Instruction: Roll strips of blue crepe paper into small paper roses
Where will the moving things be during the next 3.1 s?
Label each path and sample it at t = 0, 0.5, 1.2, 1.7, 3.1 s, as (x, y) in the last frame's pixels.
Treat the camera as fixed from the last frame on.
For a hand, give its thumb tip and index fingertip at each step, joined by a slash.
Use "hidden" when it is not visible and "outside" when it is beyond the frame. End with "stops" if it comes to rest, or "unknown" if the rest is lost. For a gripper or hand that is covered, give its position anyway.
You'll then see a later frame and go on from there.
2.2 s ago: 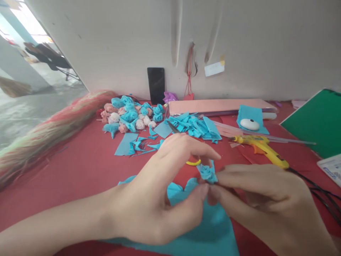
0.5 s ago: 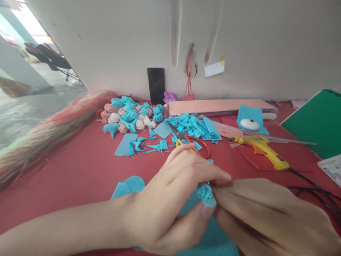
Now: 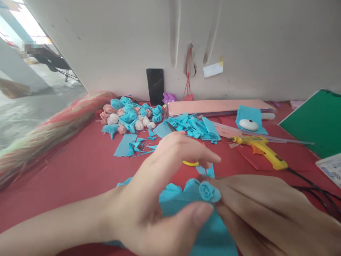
blue crepe paper rose on wire stem: (205, 205) (206, 220) (218, 202) (212, 177) hidden

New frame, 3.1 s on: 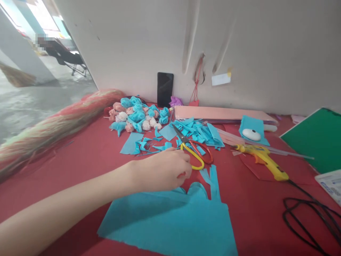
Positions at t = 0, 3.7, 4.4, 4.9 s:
left hand: (182, 175)/(187, 184) (177, 187)/(180, 194) (178, 182)/(181, 195) (178, 188)/(177, 188)

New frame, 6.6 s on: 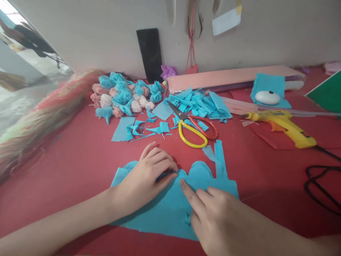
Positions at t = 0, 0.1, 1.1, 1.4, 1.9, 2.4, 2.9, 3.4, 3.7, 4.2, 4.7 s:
blue crepe paper rose on wire stem: (188, 218) (188, 218) (188, 219) (176, 200) hidden hidden hidden hidden hidden hidden hidden
blue crepe paper petal: (180, 175) (180, 175) (175, 168) (172, 164) (210, 134) hidden hidden hidden hidden hidden (217, 121)
left hand: (175, 171)/(177, 173) (176, 169)/(177, 172) (165, 158)/(169, 164) (168, 159)/(168, 158) (200, 117)/(213, 106) unknown
right hand: (200, 210)/(193, 211) (199, 210)/(189, 205) (195, 204)/(180, 186) (200, 194)/(190, 203) unknown

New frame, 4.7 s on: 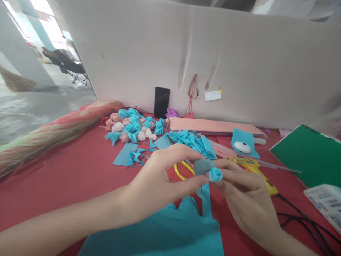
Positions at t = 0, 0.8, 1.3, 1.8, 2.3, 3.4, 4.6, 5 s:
blue crepe paper rose on wire stem: (215, 175) (222, 191) (218, 195) (216, 191) (210, 180) (207, 169) (197, 196) (187, 196)
blue crepe paper petal: (203, 168) (215, 179) (218, 183) (215, 183) (209, 174) (203, 177) (199, 204) (195, 217)
left hand: (205, 173)/(209, 169) (207, 186)/(235, 194) (206, 186)/(227, 202) (206, 188)/(216, 202) (204, 183)/(220, 190) (202, 169)/(214, 166) (188, 183)/(196, 198) (183, 191)/(195, 206)
right hand: (210, 179)/(207, 176) (213, 186)/(203, 195) (209, 188)/(200, 198) (207, 182)/(204, 176) (204, 181)/(203, 173) (207, 177)/(208, 184) (197, 195)/(201, 199) (189, 215)/(195, 215)

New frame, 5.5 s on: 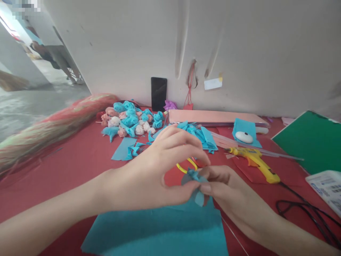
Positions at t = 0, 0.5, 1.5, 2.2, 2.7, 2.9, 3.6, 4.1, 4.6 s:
blue crepe paper rose on wire stem: (194, 176) (215, 167) (210, 172) (206, 169) (205, 171) (205, 171) (209, 182) (207, 181) (207, 182)
blue crepe paper petal: (197, 194) (206, 177) (209, 185) (206, 180) hidden hidden hidden hidden hidden
left hand: (194, 178)/(207, 174) (208, 171)/(212, 177) (211, 182)/(214, 183) (206, 176)/(204, 178) (204, 177)/(197, 184) (203, 178)/(197, 186) (209, 178)/(213, 182) (197, 169)/(200, 190) (189, 172)/(196, 188)
right hand: (191, 187)/(197, 196) (201, 176)/(209, 191) (208, 179)/(212, 200) (209, 186)/(207, 194) (205, 182)/(206, 199) (205, 182)/(204, 203) (200, 190)/(206, 215) (199, 194)/(203, 217) (197, 195)/(208, 219)

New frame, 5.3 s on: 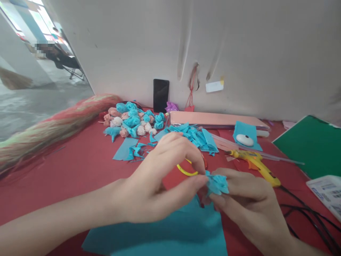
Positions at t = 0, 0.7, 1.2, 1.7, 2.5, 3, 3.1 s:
blue crepe paper rose on wire stem: (218, 184) (213, 212) (214, 229) (208, 230) (199, 238) (200, 236) (202, 234)
left hand: (204, 176)/(204, 184) (198, 202)/(197, 213) (203, 215)/(200, 223) (197, 207)/(200, 222) (193, 215)/(195, 228) (203, 218)/(201, 226) (202, 216)/(199, 223)
right hand: (200, 189)/(201, 211) (208, 199)/(198, 213) unknown

